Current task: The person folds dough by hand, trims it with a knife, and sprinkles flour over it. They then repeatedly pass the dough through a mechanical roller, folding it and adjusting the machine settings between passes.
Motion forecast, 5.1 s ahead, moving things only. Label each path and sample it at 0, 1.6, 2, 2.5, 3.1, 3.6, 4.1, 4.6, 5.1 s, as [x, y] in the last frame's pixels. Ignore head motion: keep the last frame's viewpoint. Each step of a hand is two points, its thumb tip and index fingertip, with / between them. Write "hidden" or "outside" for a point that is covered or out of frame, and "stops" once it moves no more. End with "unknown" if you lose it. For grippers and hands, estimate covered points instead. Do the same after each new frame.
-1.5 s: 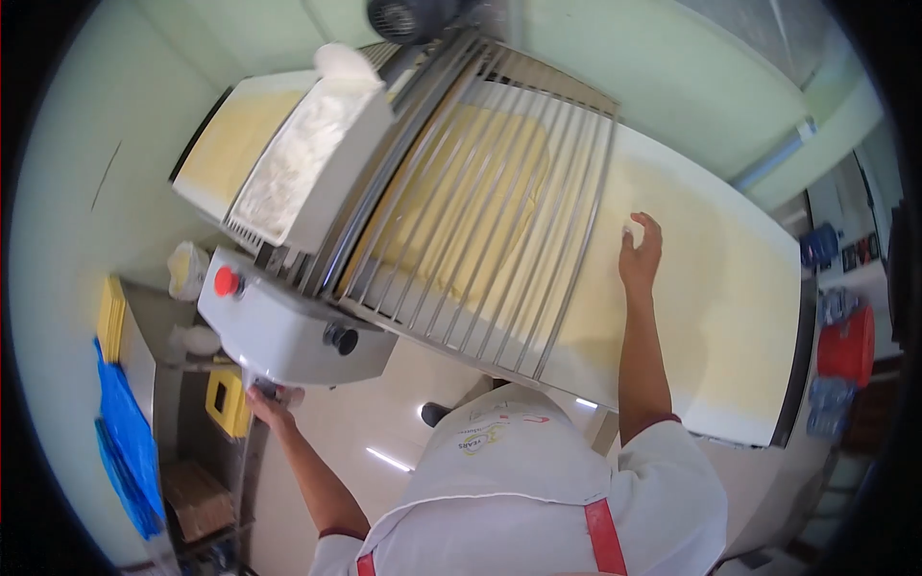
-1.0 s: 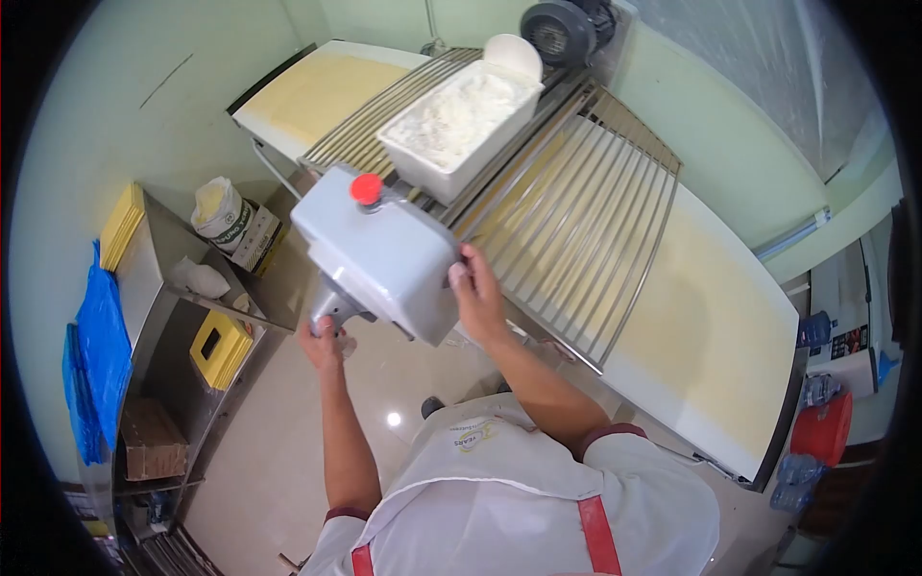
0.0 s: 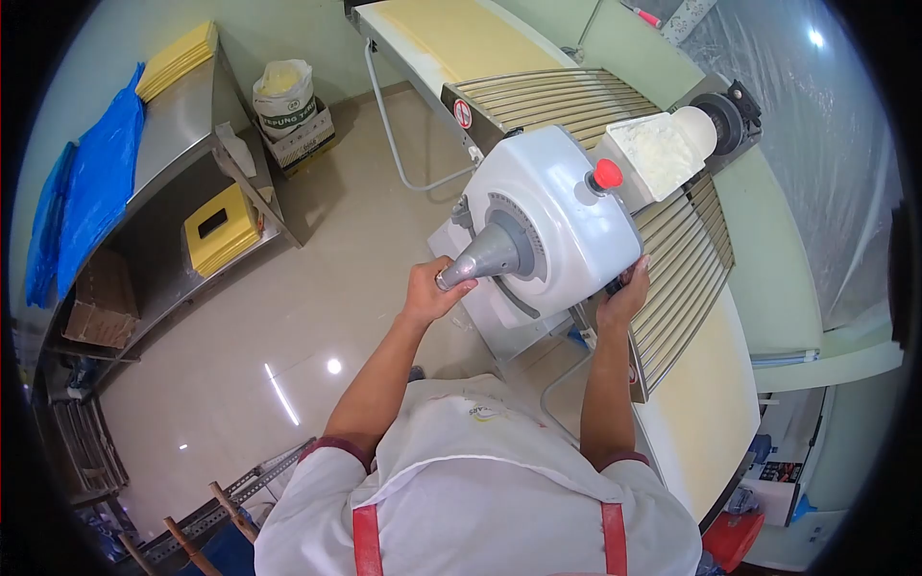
yellow dough sheet: [540, 98] [540, 98] [540, 98] [540, 98] [540, 98] [698, 321] [668, 284] stops
grey roller adjustment lever: [478, 259] [440, 268] [440, 268] [440, 268] [440, 268] [440, 268] [477, 255] stops
left hand: [474, 286]/[457, 279] [485, 96]/[469, 92] [458, 82]/[445, 79] [483, 91]/[458, 95] [480, 88]/[456, 96] [553, 133]/[536, 134] [469, 272]/[470, 277] [468, 283]/[454, 271] [469, 282]/[456, 271]
right hand: [647, 259]/[627, 252] [721, 462]/[718, 463] [728, 498]/[729, 500] [713, 461]/[714, 461] [716, 443]/[717, 440] [665, 414]/[689, 405] [667, 402]/[685, 397] [646, 384]/[670, 371] [681, 371]/[696, 364]

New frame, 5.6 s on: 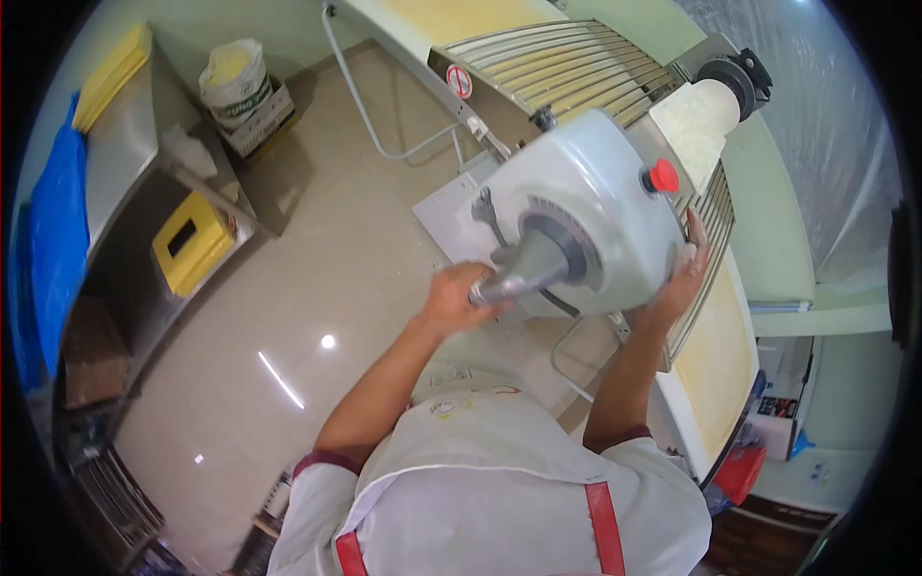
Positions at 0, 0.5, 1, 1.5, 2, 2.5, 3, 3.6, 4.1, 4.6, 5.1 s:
yellow dough sheet: [583, 84] [583, 84] [513, 36] [477, 5] outside [484, 23] [470, 8] outside outside outside outside
left hand: [503, 307]/[494, 278] [396, 38]/[397, 30] outside outside outside [549, 34]/[568, 24] [498, 11]/[515, 4] outside outside outside outside
right hand: [697, 251]/[691, 216] [691, 242]/[705, 244] outside outside outside [512, 43]/[531, 52] [642, 177]/[682, 202] [464, 21]/[493, 15] outside outside outside

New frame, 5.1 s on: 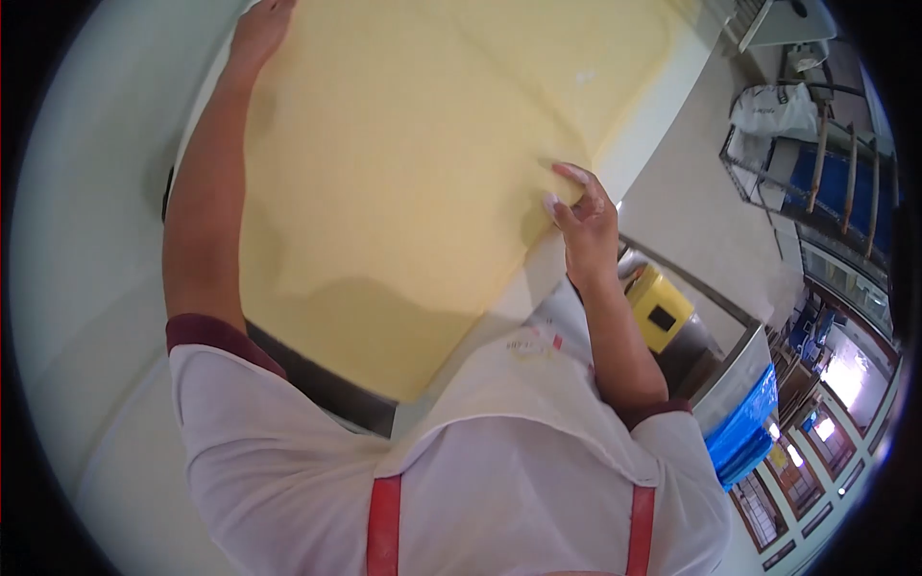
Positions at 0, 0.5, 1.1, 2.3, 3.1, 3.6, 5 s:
yellow dough sheet: [418, 166] [380, 210] [392, 154] [452, 30] [413, 124] [406, 110] [448, 113]
left hand: outside/[285, 14] [214, 178]/[204, 201] [248, 64]/[240, 87] outside [443, 47]/[437, 73] [482, 3]/outside [472, 37]/[399, 40]
right hand: [541, 203]/[547, 179] [458, 321]/[458, 296] [527, 227]/[530, 200] outside [512, 4]/outside outside unknown

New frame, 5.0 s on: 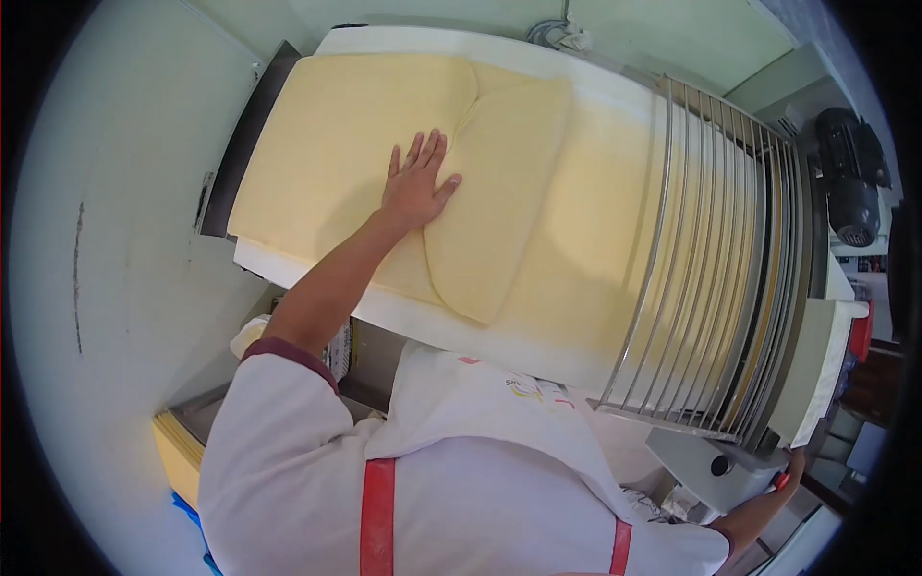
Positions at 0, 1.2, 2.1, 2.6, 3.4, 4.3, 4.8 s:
yellow dough sheet: [396, 180] [386, 173] [411, 182] [467, 183] [478, 138] [538, 199] [528, 189]
left hand: [458, 176]/[439, 134] [332, 64]/[331, 46] [305, 93]/[313, 101] [482, 73]/[473, 69] [530, 34]/[505, 32] [646, 103]/[631, 79] [532, 201]/[527, 153]
right hand: [804, 446]/[800, 439] [743, 428]/[767, 411] [270, 227]/[269, 191] [407, 290]/[426, 268] [416, 264]/[431, 238] [692, 368]/[697, 337] [812, 392]/[812, 383]

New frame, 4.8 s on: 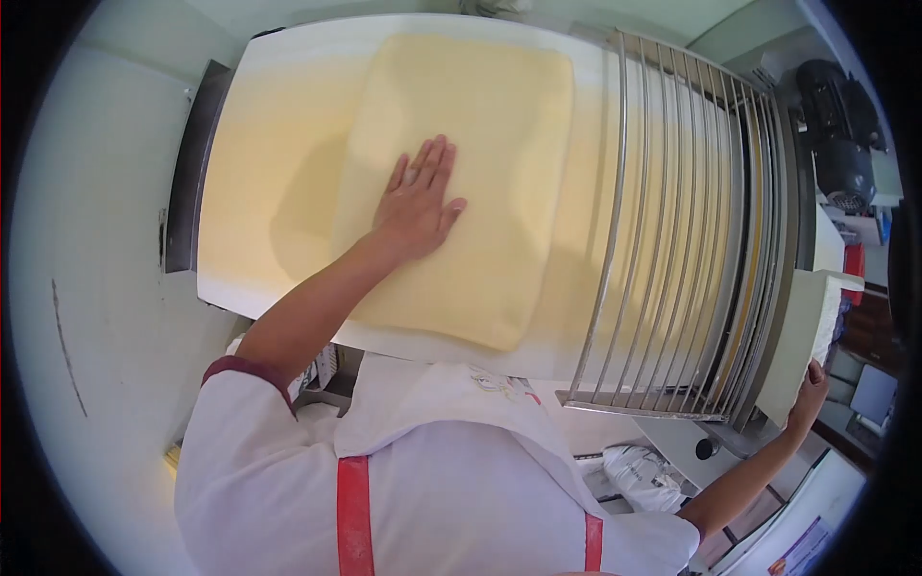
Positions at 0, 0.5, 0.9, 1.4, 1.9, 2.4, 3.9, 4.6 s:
yellow dough sheet: [454, 187] [423, 196] [431, 189] [453, 186] [450, 168] [332, 9] [408, 203] [481, 253]
left hand: [460, 199]/[448, 146] [364, 183]/[349, 138] [386, 133]/[385, 90] [551, 67]/[548, 58] [549, 80]/[558, 82] [209, 5]/outside [467, 270]/[468, 216] [559, 312]/[559, 271]
right hand: [802, 367]/[802, 357] [605, 332]/[626, 314] [607, 465]/[621, 451] [507, 315]/[520, 307] [509, 313]/[508, 305] [614, 253]/[699, 192] [515, 304]/[555, 293] [799, 453]/[795, 432]

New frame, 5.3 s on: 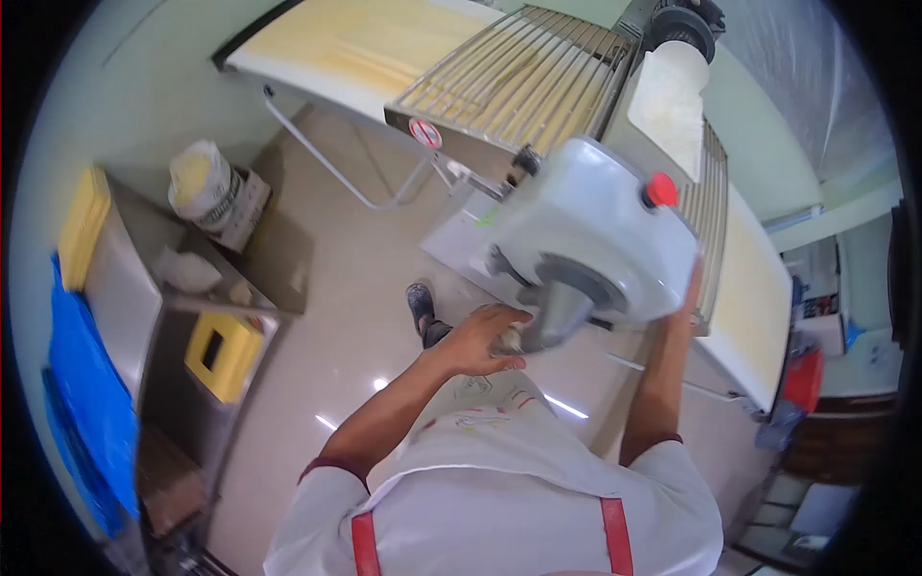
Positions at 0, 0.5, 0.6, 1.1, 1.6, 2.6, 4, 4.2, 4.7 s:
yellow dough sheet: [403, 46] [403, 46] [403, 46] [403, 46] [403, 46] hidden [663, 206] [650, 195] [650, 195]
grey roller adjustment lever: [545, 325] [550, 319] [548, 319] [562, 336] [571, 339] [546, 322] [568, 334] [562, 333] [549, 326]
left hand: [517, 347]/[515, 319] [571, 346]/[569, 348] [572, 348]/[567, 347] [562, 354]/[567, 357] [566, 357]/[572, 356] [565, 345]/[556, 347] [561, 331]/[545, 335] stops
right hand: [690, 251]/[675, 233] [694, 241]/[672, 230] [693, 241]/[670, 229] [679, 301]/[689, 266] [647, 268]/[644, 230] [496, 175]/[515, 160] [693, 285]/[690, 264] [708, 283]/[710, 263] [693, 242]/[672, 230]

